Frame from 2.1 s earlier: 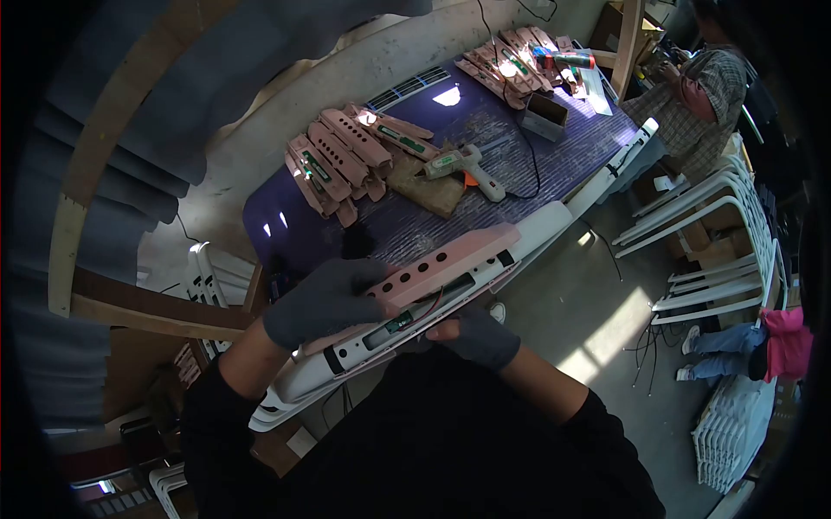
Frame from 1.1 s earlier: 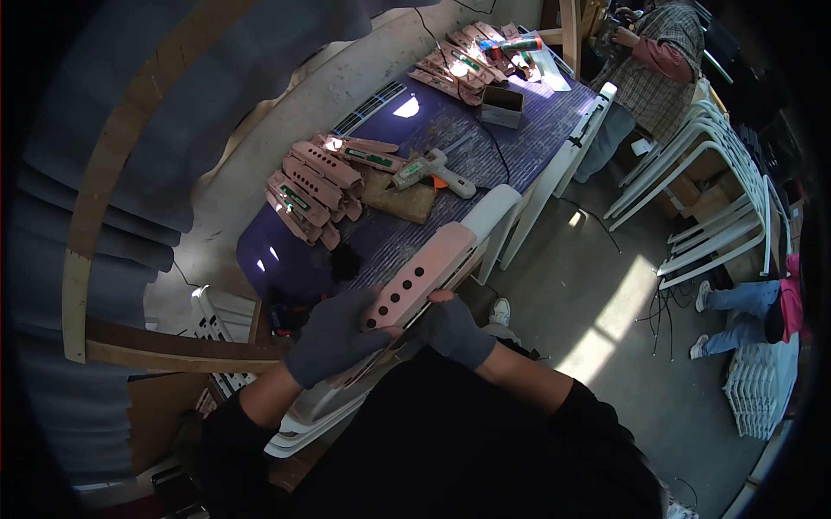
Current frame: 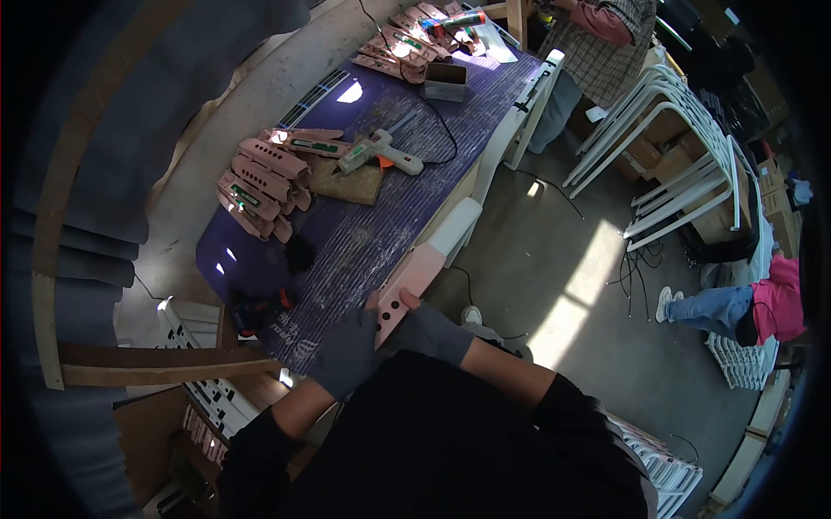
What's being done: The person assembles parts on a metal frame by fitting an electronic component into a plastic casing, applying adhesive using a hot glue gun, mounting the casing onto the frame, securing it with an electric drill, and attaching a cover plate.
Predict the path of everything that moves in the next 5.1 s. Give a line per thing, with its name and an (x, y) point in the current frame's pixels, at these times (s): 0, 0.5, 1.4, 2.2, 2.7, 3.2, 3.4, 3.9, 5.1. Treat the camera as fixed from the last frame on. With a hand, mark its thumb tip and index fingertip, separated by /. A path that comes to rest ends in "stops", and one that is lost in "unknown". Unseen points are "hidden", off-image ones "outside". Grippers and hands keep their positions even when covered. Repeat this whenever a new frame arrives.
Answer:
white U-shaped metal frame: (452, 228) (480, 245) (389, 327) (288, 362) (349, 225) (331, 211) (322, 200) (317, 250) (321, 178)
pink plastic casing with button holes: (396, 300) (413, 316) (279, 499) (290, 335) (323, 287) (306, 297) (299, 300) (296, 300) (296, 309)
left hand: (389, 346)/(371, 297) (385, 357)/(370, 316) (314, 457)/(281, 431) (272, 335)/(272, 328) (310, 320)/(321, 316) (309, 322)/(322, 321) stops
right hand: (405, 282)/(378, 296) (420, 286)/(411, 290) (600, 249)/(567, 231) unknown

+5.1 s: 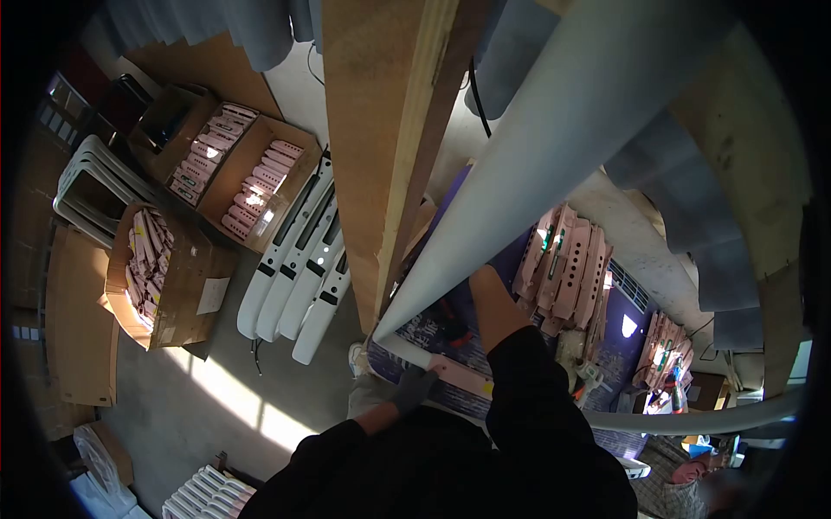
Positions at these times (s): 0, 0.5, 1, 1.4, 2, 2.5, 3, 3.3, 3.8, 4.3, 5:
white U-shaped metal frame: (597, 420) (605, 423) (564, 421) (568, 429) (547, 429) (580, 428) (602, 430) (523, 419) (580, 435) stops
blue and red cordless drill: (447, 322) (447, 322) (437, 307) (464, 346) (485, 394) (476, 381) (465, 371) (462, 373) (534, 425) (545, 432) (517, 441)
left hand: (438, 368)/(433, 365) (441, 371)/(437, 372) (439, 368)/(439, 376) (440, 366)/(435, 367) (436, 364)/(435, 371) (437, 364)/(436, 371) (435, 365)/(438, 371) (434, 366)/(434, 370) (479, 312)/(470, 302) (482, 359)/(481, 356) (454, 399)/(459, 397)
right hand: (456, 229)/(460, 225) (453, 229)/(459, 227) (427, 301)/(445, 277) (472, 367)/(482, 339) (489, 423)/(479, 414) (482, 403)/(481, 380) (477, 394)/(464, 369) (478, 388)/(485, 376) (518, 449)/(524, 421) (520, 455)/(528, 429) (500, 465)/(507, 431)

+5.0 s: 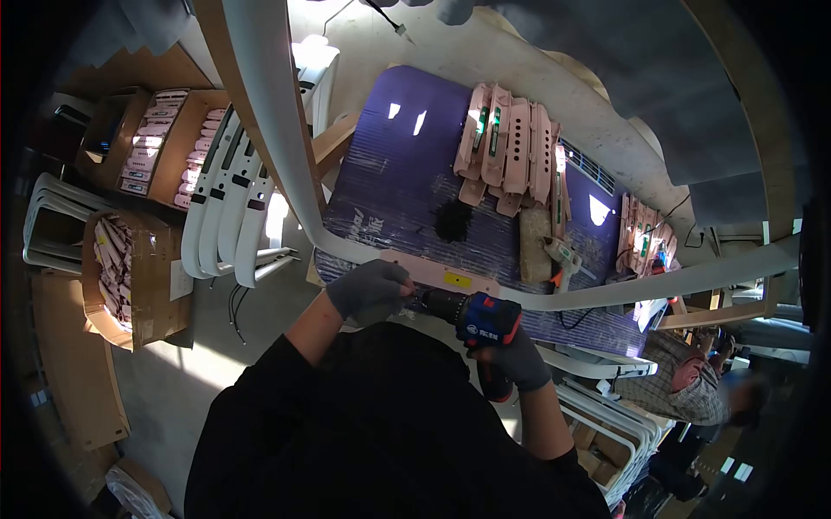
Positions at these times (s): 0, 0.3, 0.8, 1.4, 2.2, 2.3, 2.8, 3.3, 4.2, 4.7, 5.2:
blue and red cordless drill: (486, 320) (500, 318) (494, 272) (483, 260) (525, 298) (522, 312) (498, 312) (500, 324) (535, 294) (534, 286) (535, 293)
left hand: (405, 286)/(412, 285) (428, 283)/(436, 287) (434, 279)/(436, 282) unknown
right hand: (475, 356)/(474, 314) (491, 355)/(490, 312) (495, 304)/(492, 286) (491, 286)/(479, 263) (514, 330)/(515, 302) (509, 343)/(512, 314) (480, 345)/(488, 306) (482, 353)/(492, 320) (533, 319)/(531, 305) stops

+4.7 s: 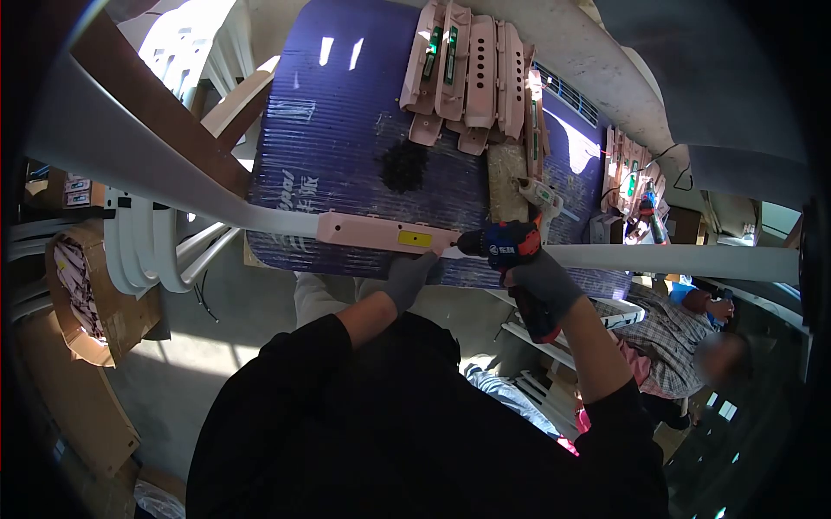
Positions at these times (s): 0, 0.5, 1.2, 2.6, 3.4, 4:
white U-shaped metal frame: (558, 256) (558, 256) (558, 256) (558, 256) (540, 328) (594, 446)
pink plastic casing with button holes: (392, 235) (392, 235) (392, 235) (392, 235) (418, 258) (488, 413)
blue and red cordless drill: (509, 244) (511, 253) (502, 249) (271, 142) hidden hidden
left hand: (438, 251)/(436, 252) (437, 250)/(437, 254) (438, 248)/(438, 253) (243, 305)/(254, 303) (698, 320)/(712, 287) outside
right hand: (510, 285)/(504, 263) (506, 289)/(504, 271) (507, 271)/(509, 254) (280, 165)/(290, 126) (478, 237)/(490, 228) (513, 311)/(511, 292)

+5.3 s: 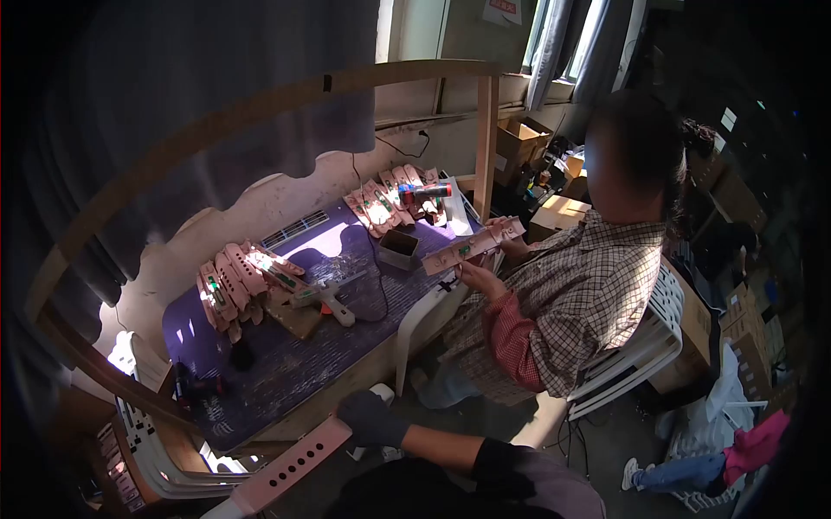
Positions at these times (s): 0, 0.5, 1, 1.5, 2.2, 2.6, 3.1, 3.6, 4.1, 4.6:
white U-shaped metal frame: (379, 393) (372, 379) (360, 361) (347, 358) stops
pink plastic casing with button holes: (293, 467) (290, 446) (289, 420) (273, 412) stops
sheet of black sticker strips: (295, 230) (295, 230) (295, 230) (295, 230) (295, 230) (295, 230) (295, 230) (295, 230) (304, 234) (309, 247)
left hand: (277, 452)/(276, 449) (253, 466)/(251, 464) (257, 455)/(240, 432) (256, 444)/(237, 423) (224, 402)/(211, 392) (218, 323)/(214, 322) (212, 283)/(207, 281) (268, 239)/(263, 235) (280, 242)/(278, 239) (275, 251)/(276, 252)
right hand: (349, 431)/(341, 416) (331, 408)/(327, 397) (327, 395)/(317, 379) (315, 394)/(305, 374) (330, 362)/(336, 336) (302, 374)/(312, 358) (280, 364)/(293, 353) (291, 366)/(302, 361) (291, 361)/(296, 363) (294, 375)/(300, 375)

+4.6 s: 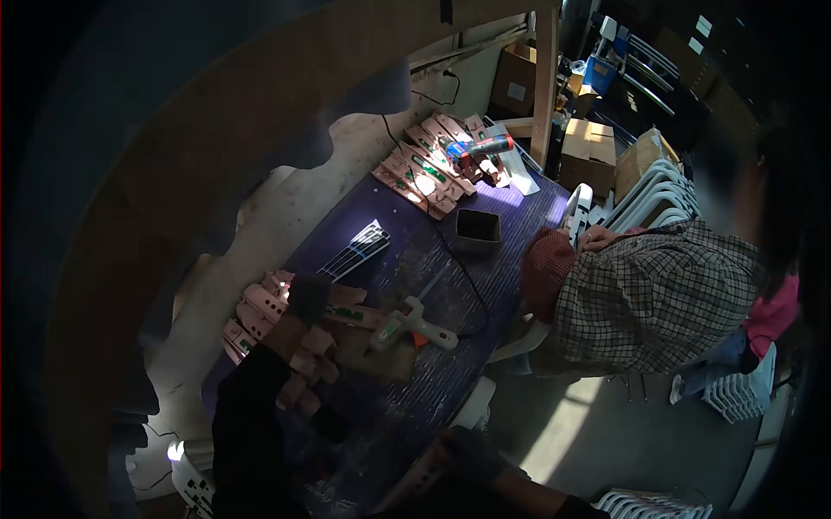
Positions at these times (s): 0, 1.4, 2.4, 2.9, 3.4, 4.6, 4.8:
sheet of black sticker strips: (353, 253) (428, 394) (373, 462) (364, 462) (343, 474) (249, 398) (246, 398)
sheet of black sticker strips: (362, 254) (343, 263) stops
left hand: (322, 284)/(323, 284) (332, 472)/(328, 462) (325, 486)/(328, 480) (340, 488)/(344, 482) (349, 473)/(351, 465) (199, 374)/(203, 371) (196, 362)/(197, 363)
right hand: (440, 453)/(441, 446) (431, 421)/(422, 403) (369, 469)/(364, 450) (362, 495)/(340, 489) (357, 466)/(354, 459) (422, 483)/(422, 484) (417, 474)/(417, 475)

